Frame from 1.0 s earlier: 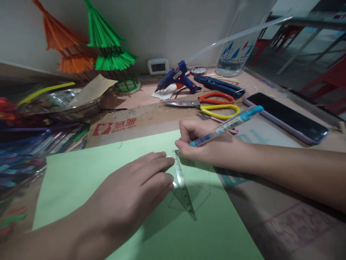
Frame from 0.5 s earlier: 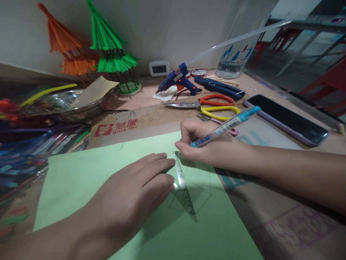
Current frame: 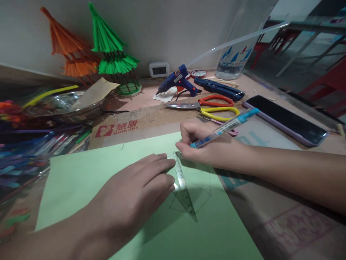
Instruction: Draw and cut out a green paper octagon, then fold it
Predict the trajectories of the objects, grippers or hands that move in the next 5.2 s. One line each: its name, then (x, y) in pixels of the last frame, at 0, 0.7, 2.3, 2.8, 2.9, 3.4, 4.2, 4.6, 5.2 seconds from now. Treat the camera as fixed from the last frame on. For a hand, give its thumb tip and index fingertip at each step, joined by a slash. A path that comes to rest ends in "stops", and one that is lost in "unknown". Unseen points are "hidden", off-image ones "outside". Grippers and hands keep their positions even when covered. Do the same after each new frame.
light green paper sheet: (151, 217) (151, 217) (145, 226) (155, 229) (155, 229) (143, 202) (188, 205) stops
clear triangular ruler: (180, 188) (179, 188) (184, 226) (184, 226) (184, 226) (184, 226) (179, 175) (169, 173) (168, 169)
blue and clear pen: (219, 131) (218, 132) (227, 112) (229, 114) (229, 114) (240, 101) (237, 132) (224, 124) (229, 125)
left hand: (165, 185)/(169, 182) (166, 183)/(170, 182) (124, 163)/(112, 170) (140, 182)/(128, 177) (140, 184)/(125, 181) (131, 155)/(118, 162) (167, 206)/(161, 198) (133, 184)/(155, 174) (149, 190)/(167, 178)
right hand: (177, 147)/(189, 146) (177, 147)/(190, 146) (183, 113)/(192, 119) (185, 111)/(191, 118) (186, 111)/(191, 119) (199, 93)/(201, 103) (184, 127)/(187, 131) (178, 128)/(186, 135) (180, 130)/(185, 137)

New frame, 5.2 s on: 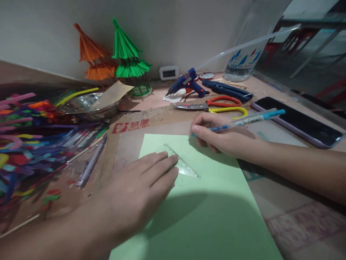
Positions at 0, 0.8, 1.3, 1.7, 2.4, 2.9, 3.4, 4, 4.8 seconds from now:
blue and clear pen: (237, 123) (242, 126) stops
left hand: (160, 181)/(177, 172) (164, 186)/(179, 171) (162, 186)/(180, 171) (160, 185)/(179, 170) (162, 184)/(180, 170) (163, 181)/(177, 169) (161, 184)/(179, 170) (164, 183)/(178, 168) (164, 185)/(183, 169)

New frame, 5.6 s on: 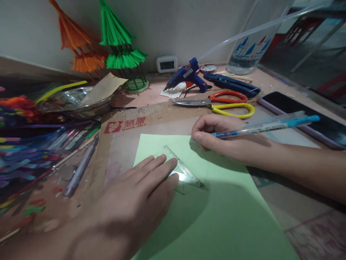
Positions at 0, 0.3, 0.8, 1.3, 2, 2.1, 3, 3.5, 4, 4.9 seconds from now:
blue and clear pen: (253, 129) (253, 129) (254, 134) (202, 115) (202, 117) (202, 116) (200, 117) (199, 117) (199, 117) (209, 97)
left hand: (169, 192)/(177, 165) (168, 191)/(178, 165) (163, 189)/(177, 180) (168, 186)/(176, 184) (173, 185)/(176, 185) (172, 186)/(175, 186) (170, 190)/(178, 184) (173, 187)/(179, 182) (171, 185)/(177, 180) (167, 183)/(175, 179)
right hand: (191, 135)/(193, 139) (192, 136)/(194, 140) (185, 143)/(191, 139) (167, 136)/(180, 135) (168, 139)/(179, 137) (168, 138)/(179, 136) (168, 137)/(179, 135) (167, 137)/(179, 136) (167, 138)/(177, 137) (163, 116)/(178, 117)

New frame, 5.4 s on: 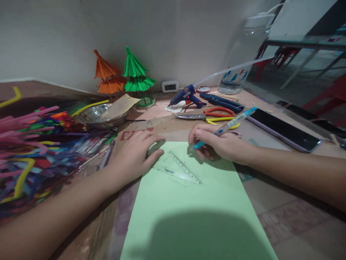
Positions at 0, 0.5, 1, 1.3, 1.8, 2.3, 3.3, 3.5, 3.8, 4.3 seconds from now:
light green paper sheet: (192, 202) (210, 213) (207, 209) stops
clear triangular ruler: (175, 168) (175, 168) (178, 174) (177, 172) (176, 174) (177, 177) (177, 180) stops
blue and clear pen: (224, 129) (205, 117) (211, 128) (211, 128) (211, 128) (212, 131) (216, 131) stops
left hand: (162, 150)/(163, 141) (151, 159)/(157, 153) (171, 186)/(175, 181) (155, 175)/(173, 174) (166, 175)/(168, 173) (158, 177)/(173, 172) (162, 181)/(172, 173) (161, 181)/(171, 176) (160, 181)/(172, 175) (158, 181)/(171, 176)
right hand: (190, 132)/(192, 145) (181, 120)/(183, 133) (181, 128)/(182, 142) (181, 129)/(182, 143) (180, 129)/(183, 143) (180, 133)/(183, 145) (179, 137)/(184, 148) stops

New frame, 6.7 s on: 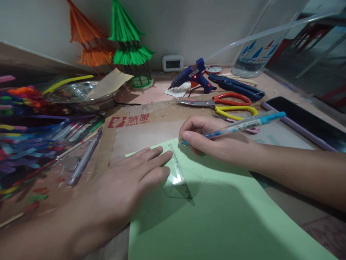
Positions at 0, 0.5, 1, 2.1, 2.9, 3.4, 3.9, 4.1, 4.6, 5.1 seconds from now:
clear triangular ruler: (175, 177) (175, 177) (175, 177) (175, 177) (176, 177) (175, 177) (174, 177) (172, 173) (167, 166) (167, 166)
blue and clear pen: (231, 129) (223, 133) (215, 126) (215, 129) (215, 129) (214, 129) (213, 125) (232, 120) (207, 129) (209, 134)
left hand: (150, 181)/(168, 173) (148, 177)/(168, 175) (150, 177)/(168, 175) (151, 178)/(168, 175) (150, 180)/(170, 176) (149, 179)/(171, 176) (148, 177)/(167, 176) (162, 177)/(163, 160) (156, 165)/(150, 144) (155, 164)/(150, 144)
right hand: (179, 134)/(183, 141) (179, 147)/(181, 144) (179, 142)/(186, 142) (179, 143)/(186, 144) (178, 142)/(185, 144) (178, 143)/(185, 144) (177, 139)/(185, 140) (182, 124)/(183, 129) (191, 135)/(197, 126) (200, 149)/(201, 129)

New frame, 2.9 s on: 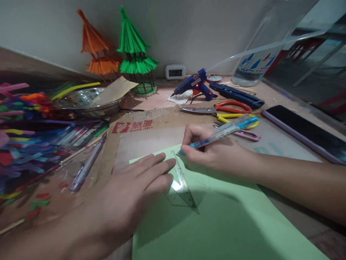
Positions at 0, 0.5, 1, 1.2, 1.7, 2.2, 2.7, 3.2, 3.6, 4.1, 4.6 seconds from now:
light green paper sheet: (211, 215) (211, 215) (211, 215) (211, 215) (211, 215) (211, 215) (212, 221) (213, 223) (218, 226) (248, 214) (237, 210)
clear triangular ruler: (178, 184) (178, 184) (177, 184) (175, 180) (170, 173) (170, 173) (170, 173) (170, 173) (170, 173) (174, 185) (181, 194)
blue and clear pen: (218, 136) (217, 137) (216, 132) (234, 128) (209, 136) (211, 141) (221, 131) (215, 145) (246, 153) (200, 134) (202, 147)
left hand: (153, 187)/(173, 183) (152, 186)/(174, 183) (151, 184)/(170, 183) (165, 184)/(166, 166) (159, 172)/(153, 150) (158, 170)/(153, 150) (159, 173)/(152, 152) (160, 173)/(153, 151) (159, 172)/(152, 151) (164, 201)/(155, 184) (151, 198)/(172, 192)
right hand: (182, 149)/(189, 151) (182, 149)/(188, 151) (181, 145)/(188, 146) (186, 131)/(186, 136) (194, 142)/(199, 133) (203, 156)/(203, 136) (210, 145)/(215, 129) (221, 153)/(210, 141) (234, 154)/(235, 148) (198, 130)/(196, 131) (166, 140)/(184, 134)

